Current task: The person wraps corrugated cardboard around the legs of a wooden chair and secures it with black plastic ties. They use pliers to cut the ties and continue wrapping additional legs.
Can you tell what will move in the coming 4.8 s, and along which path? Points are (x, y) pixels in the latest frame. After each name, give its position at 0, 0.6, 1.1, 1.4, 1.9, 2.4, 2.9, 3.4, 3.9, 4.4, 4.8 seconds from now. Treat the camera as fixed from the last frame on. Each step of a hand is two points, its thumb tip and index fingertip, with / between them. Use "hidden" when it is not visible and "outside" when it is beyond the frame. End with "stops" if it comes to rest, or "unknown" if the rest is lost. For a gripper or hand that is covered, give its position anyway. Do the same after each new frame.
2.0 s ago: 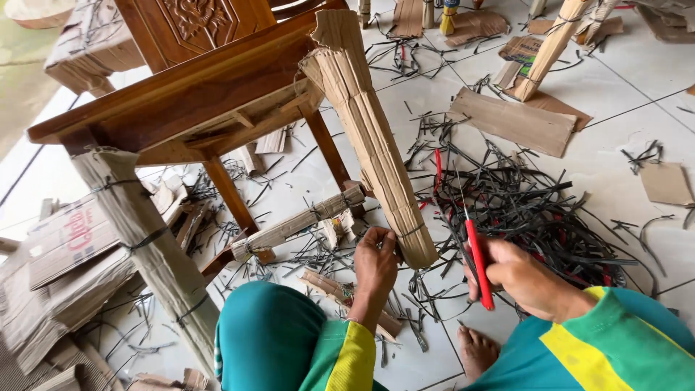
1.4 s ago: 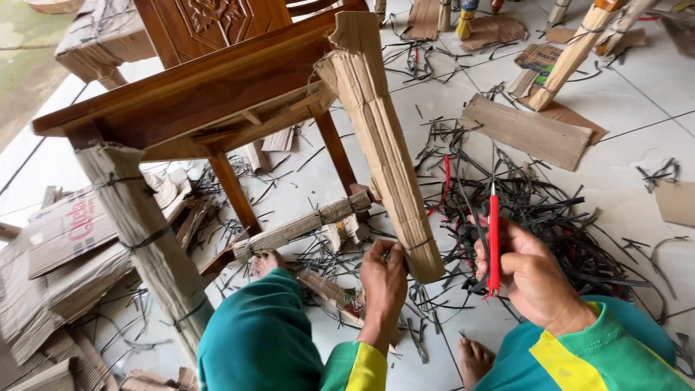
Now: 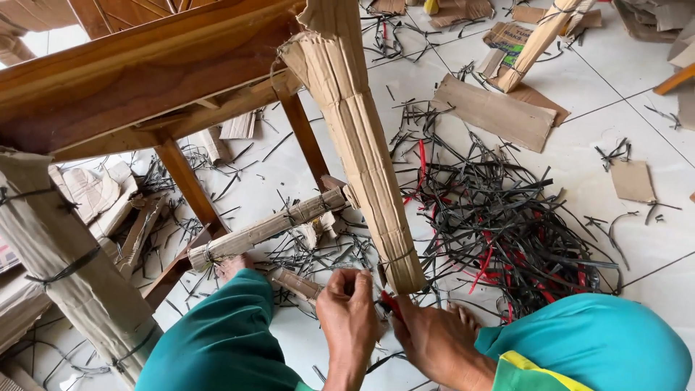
red-handled knife: (389, 302) (452, 226) (428, 253) stops
black plastic tie: (364, 280) (343, 286) (329, 225) (377, 228) (268, 115) (364, 213) (528, 77) (375, 82) stops
left hand: (362, 272)/(367, 286) (341, 288)/(344, 305) (339, 228)/(341, 258) (345, 140)/(346, 169) (277, 126)/(281, 145) (318, 140)/(320, 157) (311, 127)/(290, 112) (340, 86)/(341, 94) (327, 77)/(352, 99) (326, 101)/(344, 96) (290, 85)/(304, 111)
right hand: (392, 317)/(399, 309) (444, 231)/(443, 238) (441, 199)/(440, 210) (421, 257)/(396, 235) (479, 178)/(461, 177) (395, 247)/(365, 224) (518, 98)/(504, 102) (373, 85)/(364, 85) (358, 82)/(350, 96) (349, 78)/(344, 100) (376, 62)/(375, 84)

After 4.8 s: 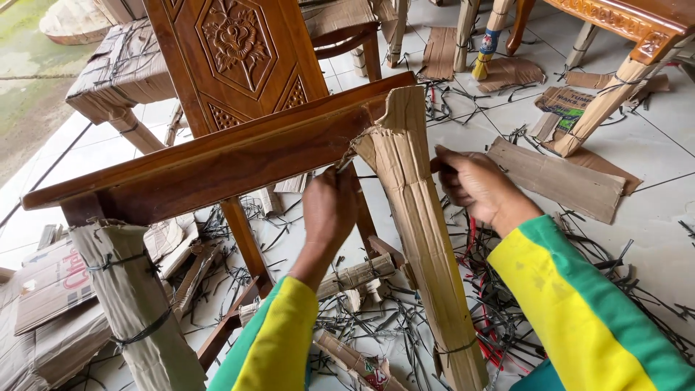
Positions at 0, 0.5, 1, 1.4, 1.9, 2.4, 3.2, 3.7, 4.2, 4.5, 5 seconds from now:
black plastic tie: (431, 168) (437, 167) (417, 176) (414, 177) (394, 163) (416, 170) (405, 167) (404, 168) (409, 167) (403, 167) (402, 165)
left hand: (350, 171)/(360, 193) (381, 168)/(384, 189) (407, 180)/(417, 167) (419, 178)/(422, 178) (411, 165)/(409, 169) (395, 174)/(401, 164) (394, 171)/(395, 171) (392, 173)/(397, 174) (406, 174)/(393, 178) (402, 170)/(386, 176) (398, 170)/(384, 175)
right hand: (434, 151)/(432, 172) (457, 157)/(451, 140) (432, 177)/(428, 165) (447, 148)/(423, 132) (422, 188)/(420, 200) (426, 174)/(423, 176) (415, 161)/(407, 162) (413, 156)/(409, 167) (426, 147)/(424, 155) (422, 155)/(423, 159) (406, 180)/(402, 200)

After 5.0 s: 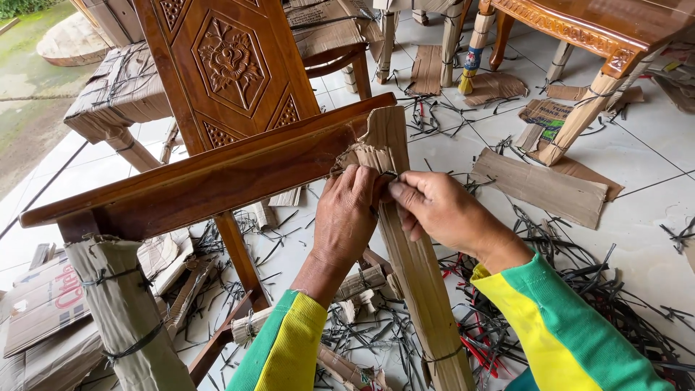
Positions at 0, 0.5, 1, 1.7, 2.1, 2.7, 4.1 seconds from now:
black plastic tie: (389, 177) (388, 177) (382, 187) (402, 185) (400, 176) (409, 178) (398, 179)
left hand: (385, 182)/(372, 187) (381, 187)/(372, 189) (361, 201)/(357, 209) (408, 173)/(402, 192) (390, 168)/(391, 184) (405, 183)/(405, 181) (391, 174)/(381, 153)
right hand: (392, 190)/(389, 209) (423, 147)/(410, 177) (419, 127)/(429, 163) (426, 142)/(430, 172) (424, 140)/(428, 170) (434, 152)/(407, 154) (405, 182)/(400, 171)

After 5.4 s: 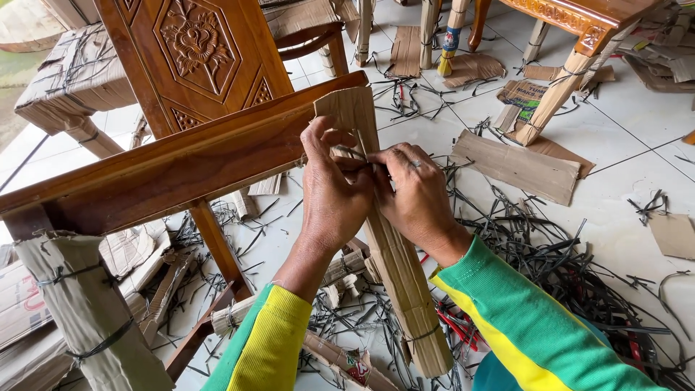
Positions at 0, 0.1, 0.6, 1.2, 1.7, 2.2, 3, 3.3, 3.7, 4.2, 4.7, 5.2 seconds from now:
black plastic tie: (364, 159) (365, 160) (367, 168) (374, 169) (369, 172) (371, 171) (361, 179) stops
corrugated cardboard wrap: (389, 239) (389, 239) (389, 239) (389, 239) (389, 239) (389, 239) (389, 239) (382, 230) (381, 230) (381, 224) (380, 225) (374, 221)
left hand: (362, 174)/(336, 120) (362, 175)/(337, 117) (360, 174)/(338, 131) (366, 176)/(371, 167) (360, 174)/(362, 170) (372, 179)/(367, 179) (336, 219)/(336, 217) (370, 271)/(378, 269) (373, 285)/(381, 276) (386, 272)/(361, 254) (391, 276)/(365, 252) (388, 273)/(362, 257)
right hand: (377, 164)/(367, 160) (384, 172)/(371, 162) (383, 169)/(376, 168) (381, 166)/(371, 172) (382, 169)/(373, 176) (381, 166)/(376, 169) (404, 169)/(406, 158) (376, 257)/(386, 220) (373, 264)/(377, 233) (393, 247)/(386, 243) (411, 235)/(392, 245) (468, 235)/(465, 235)

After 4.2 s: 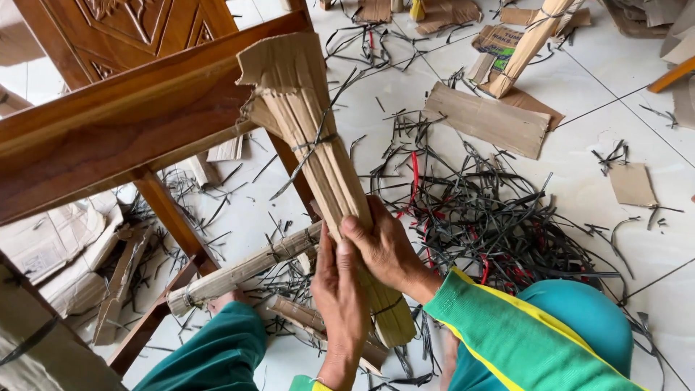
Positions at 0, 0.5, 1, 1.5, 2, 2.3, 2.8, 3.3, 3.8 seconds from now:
black plastic tie: hidden hidden hidden (424, 196) (411, 148) (400, 188) (378, 222) (366, 238) (365, 243)
left hand: (344, 247)/(321, 226) (350, 250)/(323, 225) (348, 247)/(321, 230) (348, 246)/(323, 231) (351, 244)/(321, 224) (349, 251)/(314, 230) (378, 256)/(384, 258) (374, 255)/(384, 256) (374, 257)/(378, 264)
right hand: (351, 219)/(347, 212) (371, 205)/(353, 215) (437, 195)/(435, 195) (424, 195)/(426, 199) (420, 136)/(412, 135) (408, 190)/(406, 192) (378, 231)/(367, 233) (376, 245)/(375, 245) (379, 248)/(379, 251)

